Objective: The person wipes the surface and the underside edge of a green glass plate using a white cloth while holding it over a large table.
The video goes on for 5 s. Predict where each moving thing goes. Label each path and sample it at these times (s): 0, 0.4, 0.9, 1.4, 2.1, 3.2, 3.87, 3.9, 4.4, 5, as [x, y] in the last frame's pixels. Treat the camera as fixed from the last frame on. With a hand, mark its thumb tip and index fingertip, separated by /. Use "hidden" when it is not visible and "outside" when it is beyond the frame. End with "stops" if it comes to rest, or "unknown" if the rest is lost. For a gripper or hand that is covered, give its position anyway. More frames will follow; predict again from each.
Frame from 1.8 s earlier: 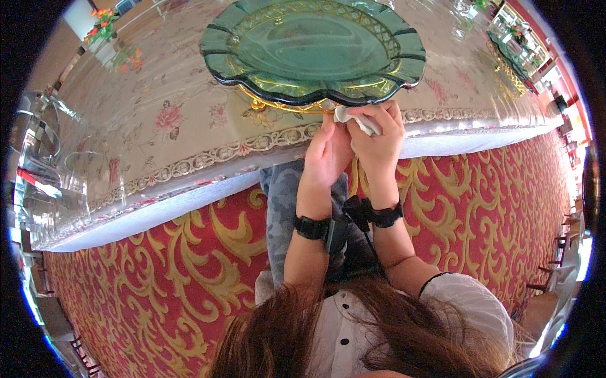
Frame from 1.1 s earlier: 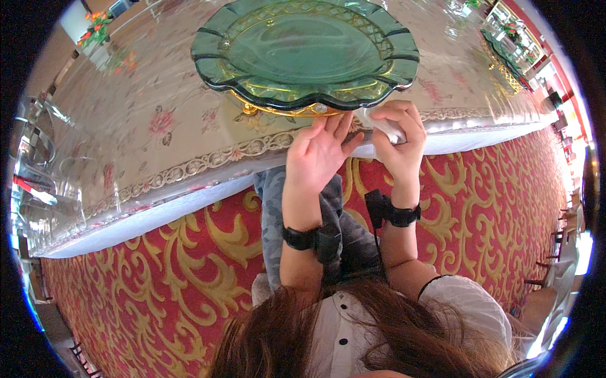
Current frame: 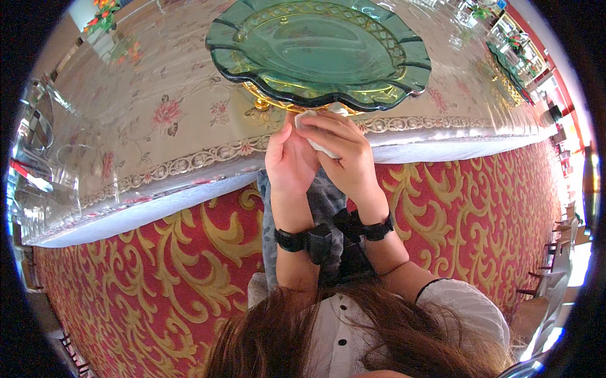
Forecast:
white cloth: [317, 130] [325, 134] [316, 136] [318, 133] [320, 134] [349, 135] [342, 135] [344, 136] [328, 145] [307, 157]
left hand: [278, 126]/[303, 106] [282, 123]/[310, 93] [280, 127]/[309, 100] [283, 126]/[309, 94] [284, 126]/[306, 93] [287, 129]/[307, 94] [295, 128]/[314, 97] [300, 128]/[316, 98] [301, 139]/[298, 131] [284, 117]/[282, 114]
right hand: [317, 146]/[304, 129] [328, 142]/[321, 125] [323, 145]/[311, 127] [333, 146]/[319, 121] [328, 147]/[316, 117] [351, 138]/[343, 119] [346, 145]/[339, 125] [346, 146]/[339, 126] [333, 155]/[341, 143] [376, 126]/[370, 121]

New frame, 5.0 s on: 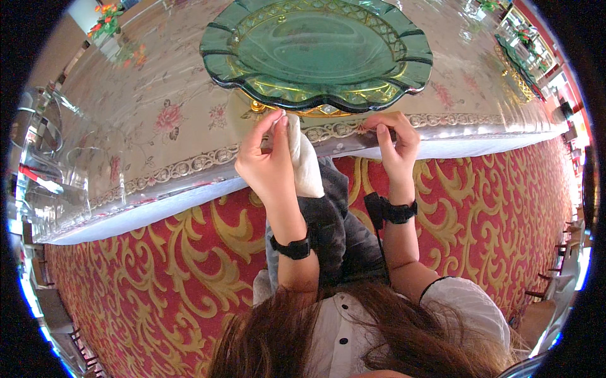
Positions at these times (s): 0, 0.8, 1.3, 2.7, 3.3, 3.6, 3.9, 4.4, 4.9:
white cloth: [305, 159] [307, 159] [307, 159] [307, 155] [313, 156] [314, 156] [315, 157] [318, 154] [321, 154]
left hand: [281, 119]/[278, 115] [295, 134]/[282, 129] [277, 132]/[275, 126] [282, 122]/[269, 118] [284, 118]/[273, 114] [289, 120]/[279, 116] [294, 122]/[283, 118] [288, 117]/[274, 121] [288, 116]/[276, 119]
right hand: [377, 125]/[370, 120] [369, 128]/[363, 129] [369, 128]/[363, 128] [367, 129]/[362, 128] stops

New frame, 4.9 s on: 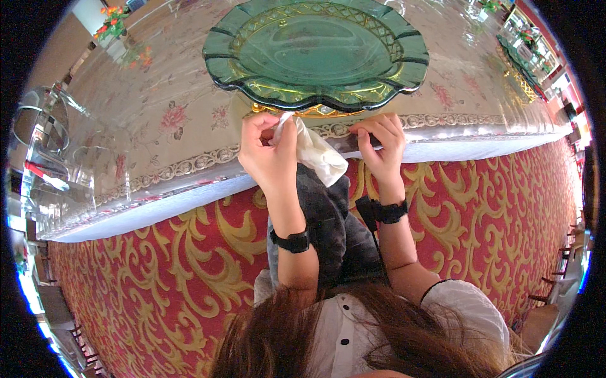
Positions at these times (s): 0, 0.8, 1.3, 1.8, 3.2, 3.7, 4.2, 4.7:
white cloth: [319, 154] [313, 161] [329, 163] [321, 161] [328, 162] [319, 145] [328, 143] [333, 144]
left hand: [288, 117]/[275, 120] [300, 128]/[289, 126] [320, 124]/[310, 123] [301, 127]/[294, 130] [320, 128]/[315, 125] [291, 118]/[280, 120] [300, 114]/[285, 108] [312, 117]/[312, 109]

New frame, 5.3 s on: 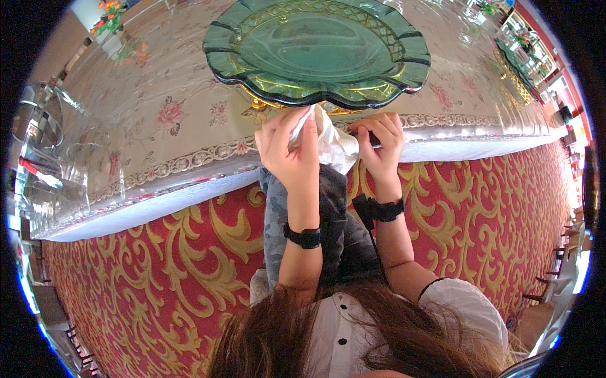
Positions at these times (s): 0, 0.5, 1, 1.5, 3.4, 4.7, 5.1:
white cloth: [332, 142] [335, 144] [341, 142] [338, 143] [340, 147] [352, 147] [345, 132]
left hand: [311, 117]/[306, 106] [313, 119]/[316, 110] [322, 112]/[326, 104] [315, 120]/[318, 109] [324, 124]/[325, 116] [336, 137]/[330, 132] [309, 124]/[307, 108]

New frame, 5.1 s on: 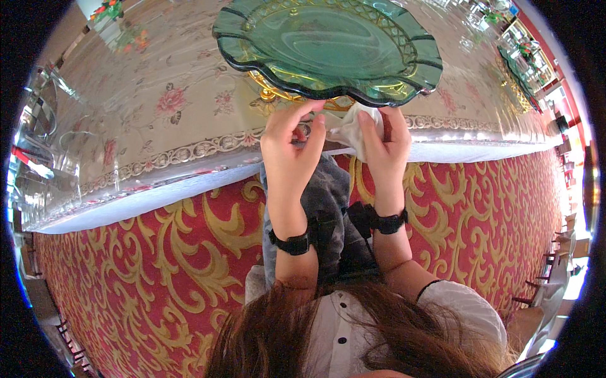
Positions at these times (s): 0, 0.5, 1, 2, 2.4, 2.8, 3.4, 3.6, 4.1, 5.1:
white cloth: [354, 129] [347, 137] [353, 140] [374, 124] [443, 115] [360, 68] [342, 102] [418, 107] [386, 77] [436, 57]
left hand: [320, 118]/[319, 102] [310, 114]/[311, 100] [314, 113]/[313, 104] [309, 115]/[302, 92] [309, 116]/[304, 94] [311, 118]/[309, 96] [308, 120]/[310, 101] [310, 116]/[320, 102] [305, 115]/[307, 99] [308, 116]/[319, 103]
right hand: [359, 115]/[368, 110] [355, 122]/[362, 112] [366, 122]/[370, 113] [390, 115]/[393, 106] [454, 119]/[461, 104] [381, 85]/[371, 66] [338, 140]/[324, 128] [424, 130]/[414, 117] [403, 109]/[389, 78] [439, 78]/[436, 55]

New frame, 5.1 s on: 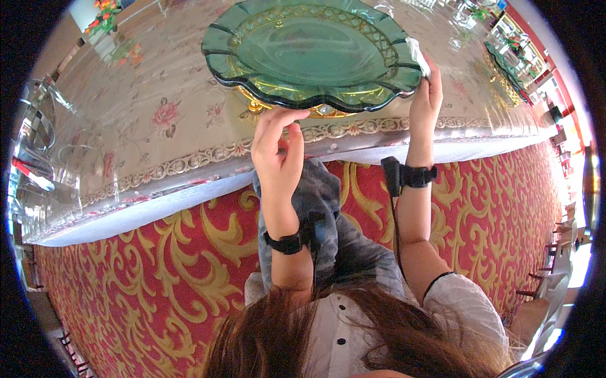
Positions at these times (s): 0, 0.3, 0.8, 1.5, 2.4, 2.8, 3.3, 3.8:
white cloth: [418, 59] [405, 94] [393, 113] [386, 122] [418, 116] [369, 106] [389, 113] [401, 113]
left hand: [294, 125]/[303, 112] [295, 125]/[305, 113] [294, 125]/[301, 112] [269, 122]/[238, 97] [251, 135]/[244, 104] [266, 136]/[240, 103] [261, 137]/[244, 101] [255, 139]/[243, 100]
right hand: [422, 78]/[417, 56] [404, 115]/[412, 86] [403, 107]/[406, 92] [395, 125]/[398, 101] [426, 122]/[432, 100] [373, 124]/[370, 95] [391, 122]/[398, 94] [408, 120]/[413, 91]

